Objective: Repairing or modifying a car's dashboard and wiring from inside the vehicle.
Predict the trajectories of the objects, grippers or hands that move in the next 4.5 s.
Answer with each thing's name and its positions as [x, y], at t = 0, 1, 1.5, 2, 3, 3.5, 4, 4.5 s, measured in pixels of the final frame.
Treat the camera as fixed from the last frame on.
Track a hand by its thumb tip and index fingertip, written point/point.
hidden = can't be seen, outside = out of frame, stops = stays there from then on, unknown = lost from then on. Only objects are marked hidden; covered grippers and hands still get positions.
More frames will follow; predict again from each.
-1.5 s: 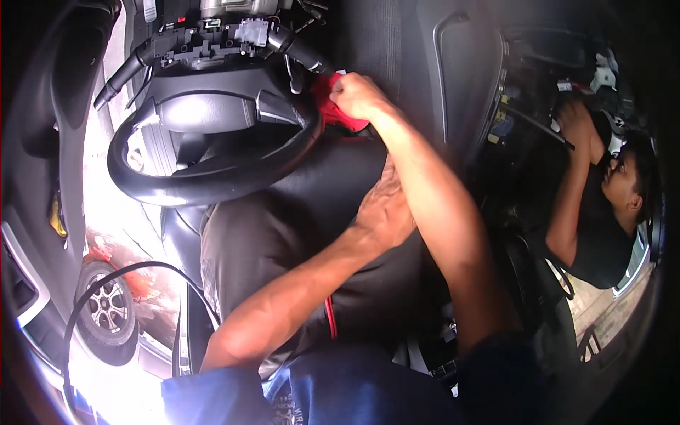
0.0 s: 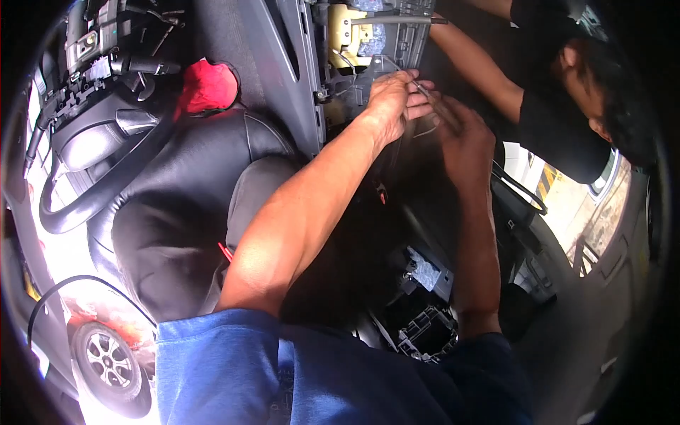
wooden-handled screwdriver: [438, 104] [444, 98] [445, 96] [436, 66] [442, 81] [436, 80] [431, 77] [433, 73]
left hand: [410, 72]/[419, 74] [414, 72]/[420, 73] [413, 69]/[421, 71] [407, 55]/[420, 61] [406, 98]/[415, 105] [351, 198]/[367, 184] [347, 183]/[362, 170] [348, 179]/[363, 167]
right hand: [442, 117]/[447, 97] [449, 108]/[453, 89] [450, 109]/[453, 87] [457, 64]/[459, 53] [453, 91]/[456, 69] [453, 78]/[455, 81] [446, 87]/[447, 77] [448, 83]/[447, 69]

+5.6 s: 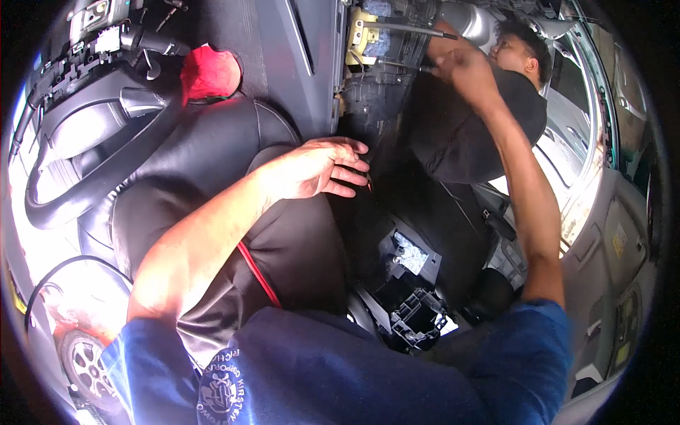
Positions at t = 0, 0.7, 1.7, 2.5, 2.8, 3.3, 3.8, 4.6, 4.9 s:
wooden-handled screwdriver: [427, 70] [429, 71] [410, 102] [383, 79] [399, 78] [397, 77] [399, 78] [395, 83] [398, 73]
left hand: [358, 155]/[367, 151] [352, 155]/[362, 151] [374, 92]/[386, 102] [361, 63]/[380, 72] [381, 64]/[392, 72] [375, 57]/[388, 66] [375, 64]/[384, 69] [363, 67]/[376, 66] [375, 70]/[395, 73]
right hand: [439, 57]/[442, 63] [431, 69]/[431, 74] [411, 109]/[412, 93] [400, 99]/[402, 88] [421, 86]/[421, 74] [422, 81]/[423, 67] [417, 77]/[417, 75] [408, 85]/[408, 76] [402, 70]/[406, 72]

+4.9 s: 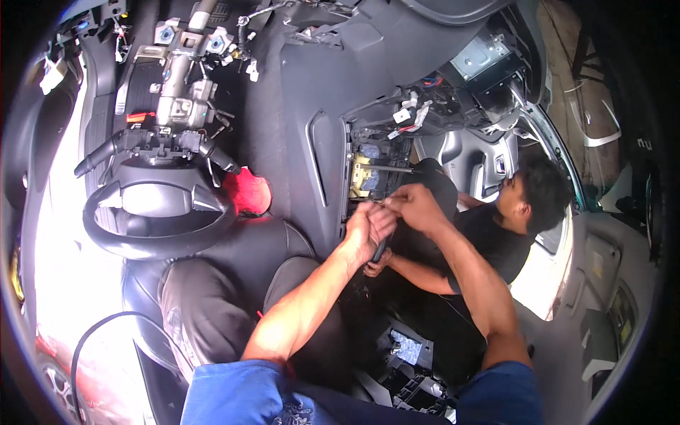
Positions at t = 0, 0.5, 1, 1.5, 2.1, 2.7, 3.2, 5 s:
wooden-handled screwdriver: [387, 203] [378, 243] [276, 171] hidden hidden hidden hidden hidden
left hand: [371, 201]/[385, 202] [263, 271]/[274, 255] [256, 259]/[262, 244] [285, 160]/[289, 149] [296, 50]/[292, 44] [161, 275]/[182, 250] outside [452, 347]/[488, 340]
right hand: [389, 201]/[392, 201] [379, 248]/[378, 242] [270, 179]/[276, 173] [248, 201]/[252, 194] [246, 204]/[248, 196] [264, 211]/[266, 200] [439, 403]/[442, 358] [463, 282]/[470, 270]

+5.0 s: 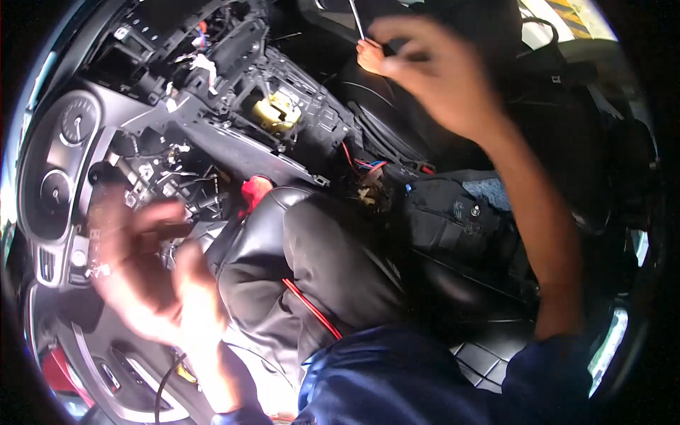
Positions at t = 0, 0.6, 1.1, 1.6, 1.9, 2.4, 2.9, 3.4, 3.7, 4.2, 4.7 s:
wiring harness with white connector and blue clip: [368, 191] [368, 191] [345, 175] [369, 190] [360, 186] [360, 181] [362, 182] [356, 189] [351, 166] [352, 171] [361, 175]
left hand: [143, 259]/[109, 252] [259, 267]/[251, 252] [371, 192]/[344, 175] [384, 213]/[375, 202] [380, 216]/[367, 192] [368, 195]/[347, 179] [355, 177]/[355, 175] [350, 180]/[350, 175] [374, 202]/[344, 181] [391, 225]/[370, 203] [378, 197]/[366, 193]
right hand: [410, 77]/[409, 54] [369, 192]/[375, 191] [312, 103]/[307, 102] [373, 183]/[376, 188] [361, 182]/[368, 185] [378, 179]/[376, 174] [350, 123]/[344, 123] [351, 183]/[346, 165] [350, 162]/[344, 155] [350, 171]/[353, 172] [363, 164]/[358, 158]

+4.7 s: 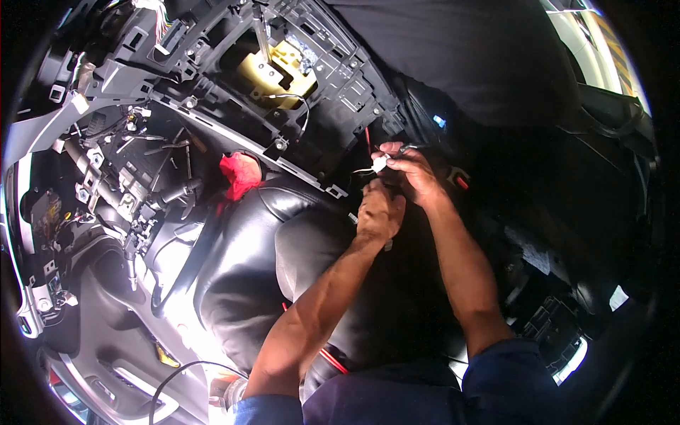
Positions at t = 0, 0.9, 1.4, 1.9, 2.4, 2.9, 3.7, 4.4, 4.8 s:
wiring harness with white connector and blue clip: [380, 164] [384, 160] [362, 148] [385, 170] [384, 164] [382, 162] [381, 155] stops
left hand: [400, 203]/[384, 192] [394, 182]/[400, 168] [390, 188]/[374, 161] [328, 307]/[323, 275] [298, 293]/[286, 265] [299, 293]/[286, 264] [296, 290]/[286, 263] [294, 285]/[285, 260] [293, 285]/[283, 261]
right hand: [390, 161]/[384, 149] [402, 149]/[414, 164] [350, 136]/[348, 117] [345, 137]/[336, 126] [355, 138]/[338, 137] [351, 133]/[334, 131] [342, 137]/[334, 130] [347, 136]/[332, 127] [382, 162]/[387, 147]

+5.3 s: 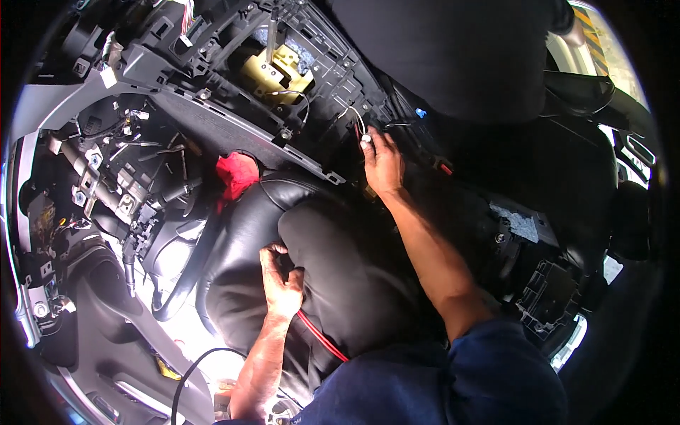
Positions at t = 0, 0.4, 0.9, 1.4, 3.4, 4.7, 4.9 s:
wiring harness with white connector and blue clip: [367, 138] [347, 143] [342, 142] [353, 144] [359, 124] stops
right hand: [363, 144]/[370, 129] [349, 144]/[348, 138] [343, 148]/[344, 137] [351, 149]/[354, 140] [362, 127]/[364, 117] [355, 140]/[362, 131] [364, 120]/[367, 117]

